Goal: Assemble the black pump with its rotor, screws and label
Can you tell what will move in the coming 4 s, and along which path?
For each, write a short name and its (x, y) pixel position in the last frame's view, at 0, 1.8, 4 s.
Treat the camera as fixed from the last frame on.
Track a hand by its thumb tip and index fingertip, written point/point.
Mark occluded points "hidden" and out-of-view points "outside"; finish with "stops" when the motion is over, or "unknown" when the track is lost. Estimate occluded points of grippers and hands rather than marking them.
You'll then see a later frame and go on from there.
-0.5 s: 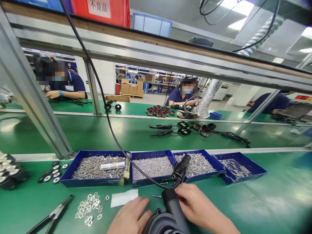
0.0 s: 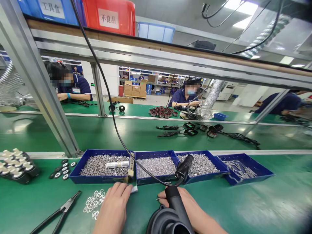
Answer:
black pump housing with bracket: (170, 221) hidden outside
long silver screw: (158, 198) outside outside
right hand: (162, 200)/(163, 204) outside outside

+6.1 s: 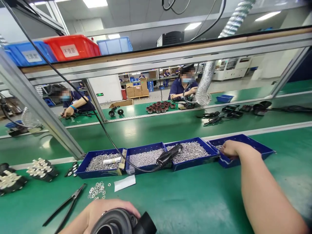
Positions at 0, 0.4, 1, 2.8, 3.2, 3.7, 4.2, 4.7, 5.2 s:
black pump housing with bracket: (117, 226) outside outside (152, 203) (156, 195) (155, 193) (154, 193) (157, 202) (164, 212)
black corded electric screwdriver: (169, 156) (169, 156) (169, 156) (195, 119) (193, 153) (172, 175) (167, 177) (179, 168) (164, 158)
long silver screw: hidden hidden hidden (161, 227) (164, 215) hidden hidden hidden hidden
left hand: outside/(139, 216) outside/(143, 223) outside outside/(145, 173) (150, 230)/(148, 168) (150, 225)/(147, 167) (152, 226)/(147, 167) outside/(146, 173) outside/(152, 178)

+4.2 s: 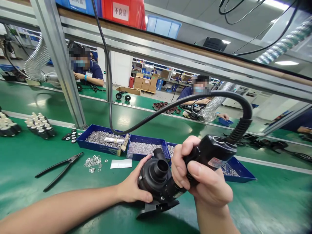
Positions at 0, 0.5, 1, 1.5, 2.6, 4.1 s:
black pump housing with bracket: (156, 179) (157, 187) (162, 196) (164, 196) (158, 194) (155, 190)
black corded electric screwdriver: (199, 166) (209, 163) (181, 147) (171, 147) (173, 166) (192, 164)
left hand: (152, 204)/(151, 156) (155, 219)/(149, 160) outside/(151, 166) outside/(154, 167) outside/(151, 160) (145, 229)/(151, 154)
right hand: (190, 164)/(187, 155) (228, 156)/(212, 146) (184, 142)/(183, 136) (174, 144)/(173, 137) (176, 164)/(176, 152) (190, 159)/(188, 150)

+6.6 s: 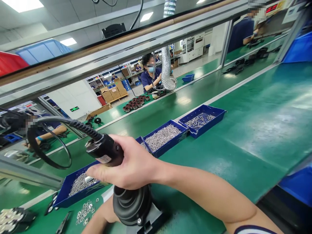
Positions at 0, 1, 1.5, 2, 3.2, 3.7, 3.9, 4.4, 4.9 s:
black pump housing with bracket: (133, 205) (134, 201) hidden hidden (133, 201) (132, 202) (144, 208) (152, 198) (151, 202)
black corded electric screwdriver: (110, 156) (93, 194) (90, 199) (89, 203) (84, 211) (85, 207) (94, 183) (94, 167) (88, 174)
left hand: (127, 222)/(139, 185) outside/(143, 187) unknown
right hand: (82, 187)/(103, 164) (60, 229)/(80, 186) outside/(81, 201) outside/(77, 200) (60, 232)/(80, 204) (70, 219)/(83, 196) (81, 176)/(97, 160) (87, 160)/(92, 152) (83, 176)/(90, 166)

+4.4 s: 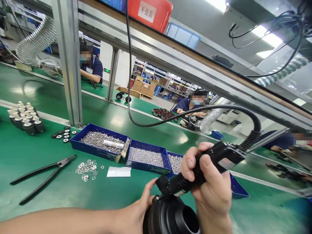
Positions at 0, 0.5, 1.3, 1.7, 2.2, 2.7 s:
black pump housing with bracket: (168, 216) (169, 219) (166, 222) (164, 218) stops
black corded electric screwdriver: (207, 167) (201, 169) (244, 198) (220, 206) (216, 206) (223, 211)
left hand: outside/(153, 179) outside/(154, 179) outside/(159, 173) outside/(156, 170) stops
right hand: (202, 155)/(202, 150) (183, 161)/(192, 158) (231, 183)/(232, 172) (205, 205)/(205, 184) (184, 197)/(196, 183) (185, 201)/(198, 188)

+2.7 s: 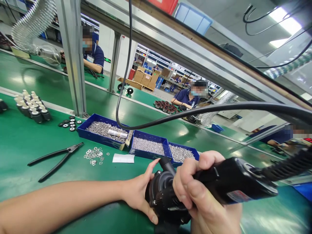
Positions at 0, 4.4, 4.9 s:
black pump housing with bracket: (165, 197) hidden (158, 186)
black corded electric screwdriver: (222, 184) (233, 178) (237, 183)
right hand: (189, 177)/(201, 167) (206, 187)/(218, 170) (209, 178)/(218, 172)

